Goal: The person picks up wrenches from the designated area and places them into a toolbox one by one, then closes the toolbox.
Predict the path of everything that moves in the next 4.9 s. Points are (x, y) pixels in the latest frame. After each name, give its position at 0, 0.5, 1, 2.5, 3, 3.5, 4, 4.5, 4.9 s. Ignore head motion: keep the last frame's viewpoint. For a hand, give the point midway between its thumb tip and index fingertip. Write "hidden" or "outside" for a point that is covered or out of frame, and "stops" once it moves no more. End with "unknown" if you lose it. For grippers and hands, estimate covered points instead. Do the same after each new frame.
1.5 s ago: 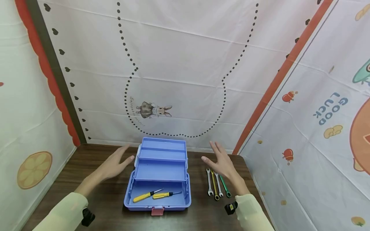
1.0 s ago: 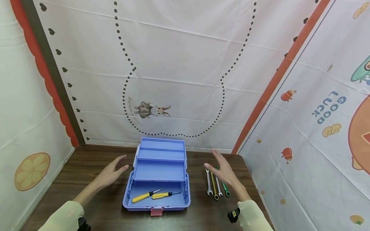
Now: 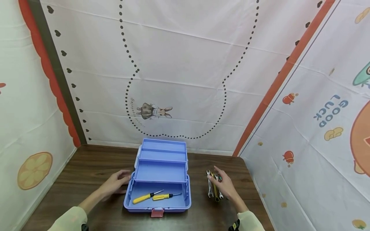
silver open-end wrench: (209, 184) (209, 184) (209, 184) (204, 182) (203, 182) (204, 182) (203, 183) (204, 182) (206, 177)
right hand: (210, 172) (207, 176) (205, 178) (202, 183) (202, 184) (201, 185) (202, 186) (202, 185) (204, 179)

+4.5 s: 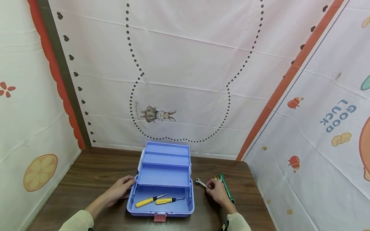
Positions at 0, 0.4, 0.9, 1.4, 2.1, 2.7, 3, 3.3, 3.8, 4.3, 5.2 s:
silver open-end wrench: (207, 187) (209, 181) (204, 178) (195, 177) (182, 174) (173, 177) (170, 178) (171, 178) (171, 178) (170, 179) (168, 180)
right hand: (205, 189) (207, 184) (202, 180) (193, 179) (180, 176) (171, 179) (168, 180) stops

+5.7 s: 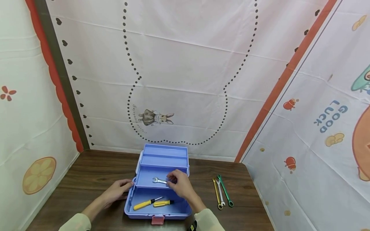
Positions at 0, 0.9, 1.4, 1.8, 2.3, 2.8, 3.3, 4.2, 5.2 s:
right hand: (165, 181) (166, 182) (179, 178) (195, 178) (209, 179) (215, 181) (215, 185) (211, 187) (210, 192)

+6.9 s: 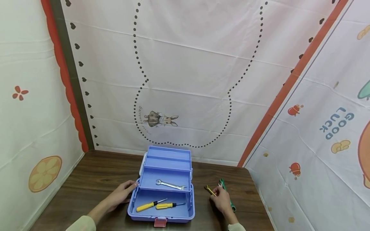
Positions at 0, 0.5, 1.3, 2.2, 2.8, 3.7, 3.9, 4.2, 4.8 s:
gold combination wrench: (216, 196) (216, 195) (216, 195) (212, 190) (209, 184) (192, 184) (190, 183) (186, 182) (176, 181)
right hand: (211, 197) (211, 197) (211, 196) (208, 190) (203, 184) (186, 185) (183, 185) (179, 184) (168, 182)

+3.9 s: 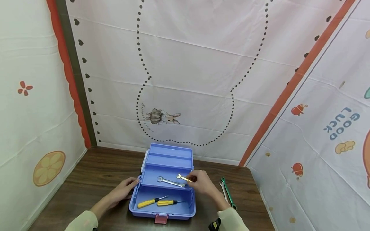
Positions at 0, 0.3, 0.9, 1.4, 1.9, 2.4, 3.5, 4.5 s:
gold combination wrench: (191, 181) (187, 179) (177, 178) (168, 180) (164, 181) (163, 181) stops
right hand: (184, 183) (181, 181) (170, 179) (160, 182) (155, 182) (155, 183) (156, 181) (157, 180)

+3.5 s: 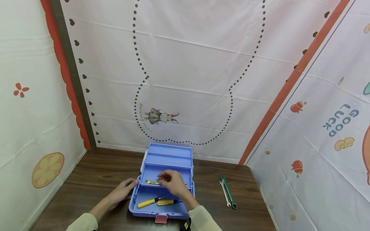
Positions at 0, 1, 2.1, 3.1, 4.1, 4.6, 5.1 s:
right hand: (156, 181) (156, 180) (178, 178) (206, 186) (221, 186) (222, 188) (221, 189)

